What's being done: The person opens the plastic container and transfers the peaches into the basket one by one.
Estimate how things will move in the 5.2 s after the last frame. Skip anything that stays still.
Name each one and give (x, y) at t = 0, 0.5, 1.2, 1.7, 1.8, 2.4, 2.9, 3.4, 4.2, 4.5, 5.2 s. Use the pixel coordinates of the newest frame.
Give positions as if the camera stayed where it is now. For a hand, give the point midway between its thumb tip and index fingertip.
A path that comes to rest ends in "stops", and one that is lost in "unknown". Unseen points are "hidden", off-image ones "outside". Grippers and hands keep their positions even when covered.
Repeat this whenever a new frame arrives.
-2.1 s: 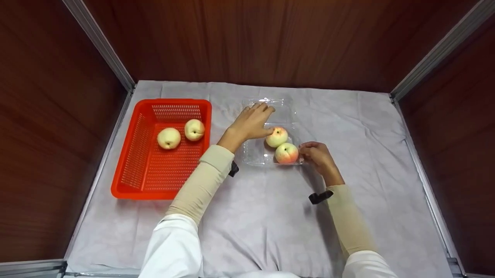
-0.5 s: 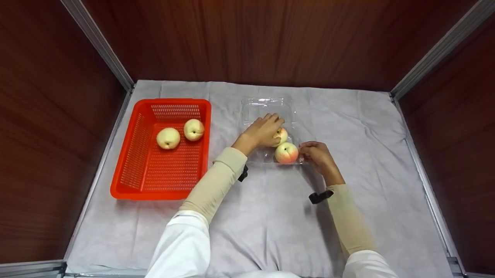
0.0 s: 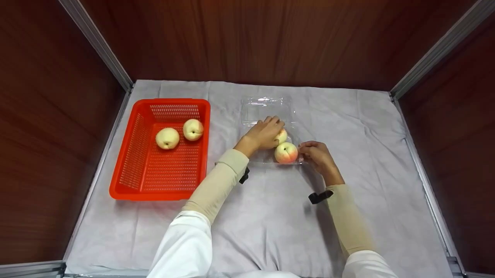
pale yellow peach with pink blush: (277, 137) (276, 137) (272, 139) (268, 143) (268, 143) (267, 143) (267, 144) (267, 145) (267, 144) (266, 142) (262, 139)
left hand: (285, 131) (286, 133) (282, 137) (277, 142) (277, 143) (276, 143) (277, 144) (276, 144) (277, 143) (276, 142) (273, 138)

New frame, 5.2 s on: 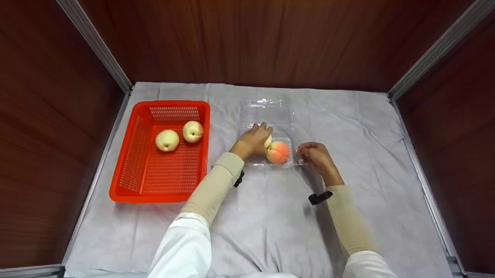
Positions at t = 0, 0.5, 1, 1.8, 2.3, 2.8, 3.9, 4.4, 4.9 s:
pale yellow peach with pink blush: (261, 141) (258, 138) (257, 136) (256, 133) (256, 132) (258, 131) (252, 129) (248, 126) (244, 125)
left hand: (272, 140) (269, 137) (267, 136) (266, 133) (266, 132) (268, 133) (262, 129) (259, 128) (256, 127)

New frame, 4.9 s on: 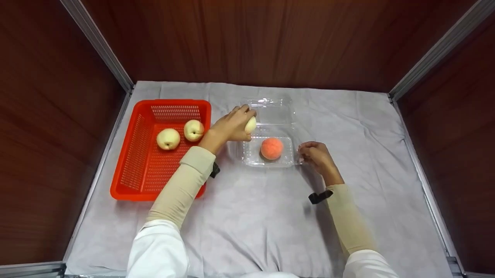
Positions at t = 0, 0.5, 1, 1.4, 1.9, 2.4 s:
pale yellow peach with pink blush: (245, 124) (243, 123) (240, 123) (235, 123) (230, 122) (227, 121)
left hand: (256, 126) (254, 124) (250, 124) (246, 123) (242, 121) (238, 121)

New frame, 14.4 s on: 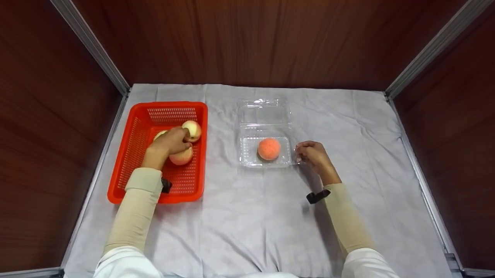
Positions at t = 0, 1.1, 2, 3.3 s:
left hand: (194, 140) (193, 129) (197, 122) (212, 117)

